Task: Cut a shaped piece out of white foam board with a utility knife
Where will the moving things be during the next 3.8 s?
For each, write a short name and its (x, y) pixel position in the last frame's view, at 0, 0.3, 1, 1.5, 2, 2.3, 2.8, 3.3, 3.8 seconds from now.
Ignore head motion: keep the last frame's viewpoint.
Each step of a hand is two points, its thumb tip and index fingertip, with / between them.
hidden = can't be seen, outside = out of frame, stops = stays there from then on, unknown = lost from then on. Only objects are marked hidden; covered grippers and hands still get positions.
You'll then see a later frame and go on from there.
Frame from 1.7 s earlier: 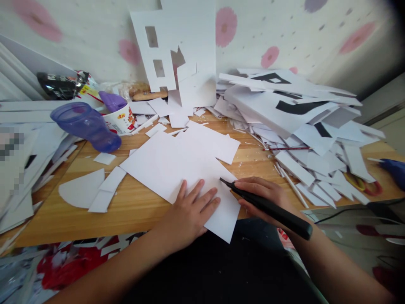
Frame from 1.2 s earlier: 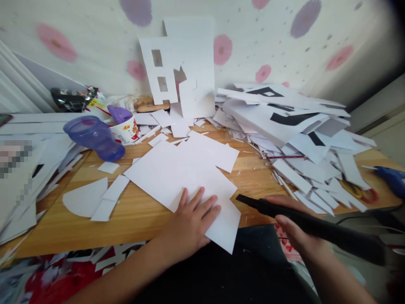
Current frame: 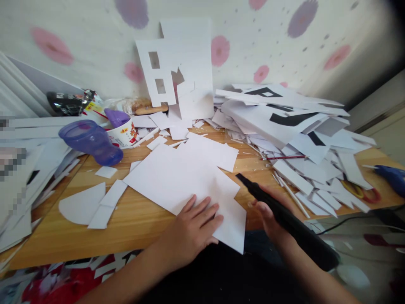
large white foam board: (184, 179) (183, 177) (179, 178) (177, 175) (187, 173) (194, 173) (197, 181) (177, 170) (129, 150)
black utility knife: (286, 221) (278, 211) (271, 199) (270, 194) (283, 196) (282, 199) (283, 193) (278, 194) (287, 175)
small white foam board rectangle: (233, 226) (235, 220) (232, 221) (229, 212) (239, 209) (239, 186) (234, 187) (228, 189) (241, 181)
left hand: (218, 241)/(222, 218) (216, 237)/(223, 219) (197, 229)/(214, 220) (197, 263)/(204, 260) (170, 193)/(182, 183) (177, 203)/(181, 192) (171, 217)/(174, 203) (160, 216)/(157, 197) (143, 192)/(125, 159)
right hand: (255, 202)/(258, 187) (253, 196)/(257, 180) (240, 195)/(252, 170) (240, 191)/(253, 167) (250, 190)/(263, 166) (249, 185)/(266, 167) (248, 177)/(255, 158) (243, 184)/(249, 165) (262, 157)/(268, 147)

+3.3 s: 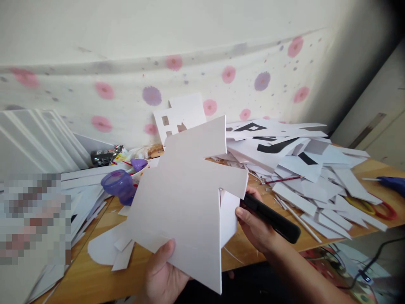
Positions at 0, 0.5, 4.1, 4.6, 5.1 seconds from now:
large white foam board: (185, 201) (154, 191) hidden (184, 169) (193, 171)
black utility knife: (267, 215) (274, 198) (230, 169) (235, 170) (244, 168)
small white foam board rectangle: (228, 215) (240, 207) (256, 173) stops
left hand: (175, 240)/(173, 221) (162, 222)/(150, 197) unknown
right hand: (237, 208)/(242, 192) (251, 185)/(255, 175) (228, 167)/(224, 163) (223, 167)/(221, 165) (227, 162)/(226, 169)

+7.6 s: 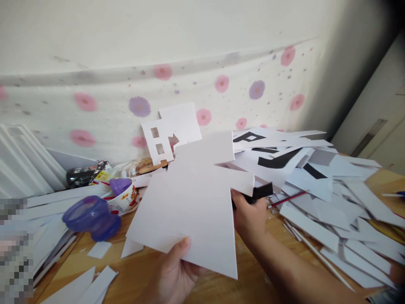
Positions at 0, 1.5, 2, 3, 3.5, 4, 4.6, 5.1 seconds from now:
large white foam board: (190, 203) (177, 200) (211, 225) (189, 235) stops
black utility knife: (254, 195) (266, 190) (291, 234) hidden hidden hidden (249, 204) (249, 204)
smartphone: (13, 252) (13, 252) (13, 252) outside outside outside (181, 256) (326, 219)
left hand: (191, 240)/(187, 225) (189, 223)/(187, 214) outside outside outside outside (179, 276)/(175, 224) (235, 253)/(237, 232)
right hand: (230, 187)/(230, 189) (249, 183)/(248, 175) (267, 216)/(262, 202) unknown

